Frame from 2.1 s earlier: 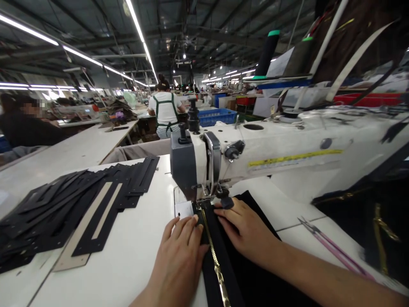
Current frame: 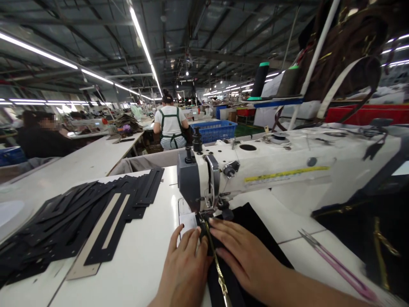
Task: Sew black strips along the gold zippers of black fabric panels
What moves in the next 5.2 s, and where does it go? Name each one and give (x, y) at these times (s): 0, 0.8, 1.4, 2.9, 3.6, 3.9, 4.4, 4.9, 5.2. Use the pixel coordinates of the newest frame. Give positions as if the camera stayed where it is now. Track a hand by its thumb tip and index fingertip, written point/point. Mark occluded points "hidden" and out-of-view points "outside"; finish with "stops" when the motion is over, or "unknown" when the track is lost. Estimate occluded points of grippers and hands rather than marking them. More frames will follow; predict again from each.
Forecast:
black fabric panel with gold zipper and strip: (249, 260) (259, 277) (258, 275) (254, 265) (255, 274) (254, 270) (258, 268) (255, 264) (254, 265)
left hand: (209, 249)/(209, 239) outside/(227, 292) outside (219, 281)/(219, 262) (216, 267)/(220, 254) (213, 269)/(219, 255) (212, 268)/(219, 251) (210, 266)/(218, 249) (209, 266)/(217, 248)
right hand: (223, 242)/(210, 231) outside outside outside/(221, 286) outside outside unknown

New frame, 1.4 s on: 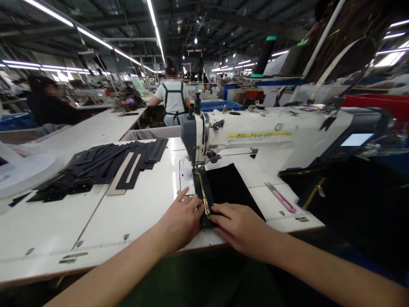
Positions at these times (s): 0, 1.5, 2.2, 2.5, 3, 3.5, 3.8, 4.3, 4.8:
left hand: (202, 222)/(208, 209) (202, 197)/(204, 190) (201, 192)/(205, 188) (199, 193)/(204, 188) (199, 193)/(205, 186) (198, 193)/(204, 186) (197, 192)/(204, 184) (208, 206)/(206, 191) (206, 204)/(204, 189)
right hand: (216, 224)/(210, 219) (210, 209)/(203, 199) (211, 223)/(206, 215) (207, 218)/(207, 214) unknown

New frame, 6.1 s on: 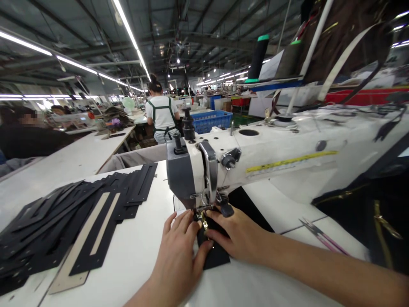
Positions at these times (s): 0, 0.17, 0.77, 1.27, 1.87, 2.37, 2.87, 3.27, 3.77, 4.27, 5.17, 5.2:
black fabric panel with gold zipper and strip: (235, 219) (232, 221) (233, 216) (230, 222) (229, 219) (229, 220) (237, 219) (235, 216) (235, 219) (240, 218) (232, 210) (232, 209)
left hand: (206, 241)/(206, 229) (204, 247)/(207, 230) (205, 254)/(211, 245) (202, 257)/(209, 248) (198, 258)/(208, 243) (203, 253)/(214, 240) (208, 253)/(215, 243) (206, 254)/(216, 241) (205, 272)/(212, 259) (204, 273)/(214, 261) (202, 245)/(210, 242) (202, 244)/(211, 241)
right hand: (209, 229)/(201, 218) (208, 234)/(205, 226) (209, 239)/(209, 236) (216, 242)/(212, 240) (210, 234)/(210, 233) (207, 220)/(213, 220) (208, 205)/(214, 206) (206, 204)/(211, 206) (230, 269)/(217, 241) (225, 265)/(214, 247) (218, 239)/(207, 230) (218, 238)/(207, 229)

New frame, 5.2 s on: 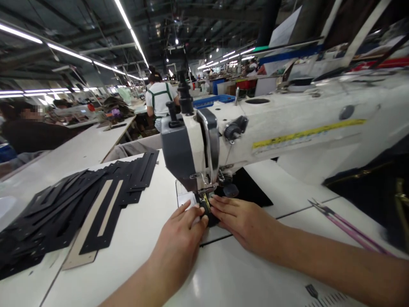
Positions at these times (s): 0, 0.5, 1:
left hand: (204, 226)/(213, 222) (202, 213)/(207, 214) (199, 210)/(204, 214)
right hand: (220, 219)/(209, 211) (215, 205)/(207, 206) (215, 205)/(208, 208)

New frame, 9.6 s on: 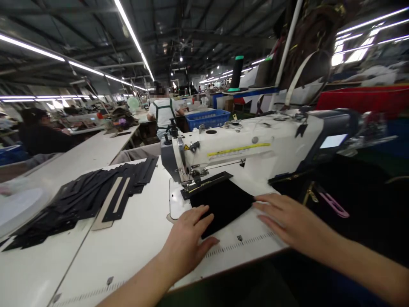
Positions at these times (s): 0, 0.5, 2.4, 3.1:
black fabric panel with gold zipper and strip: (217, 201) (213, 194) (209, 203) (208, 211)
left hand: (215, 239)/(218, 216) (209, 204)/(216, 204) (197, 209)/(203, 207) (182, 197)/(186, 196)
right hand: (264, 213)/(254, 204) (237, 225)/(244, 240) unknown

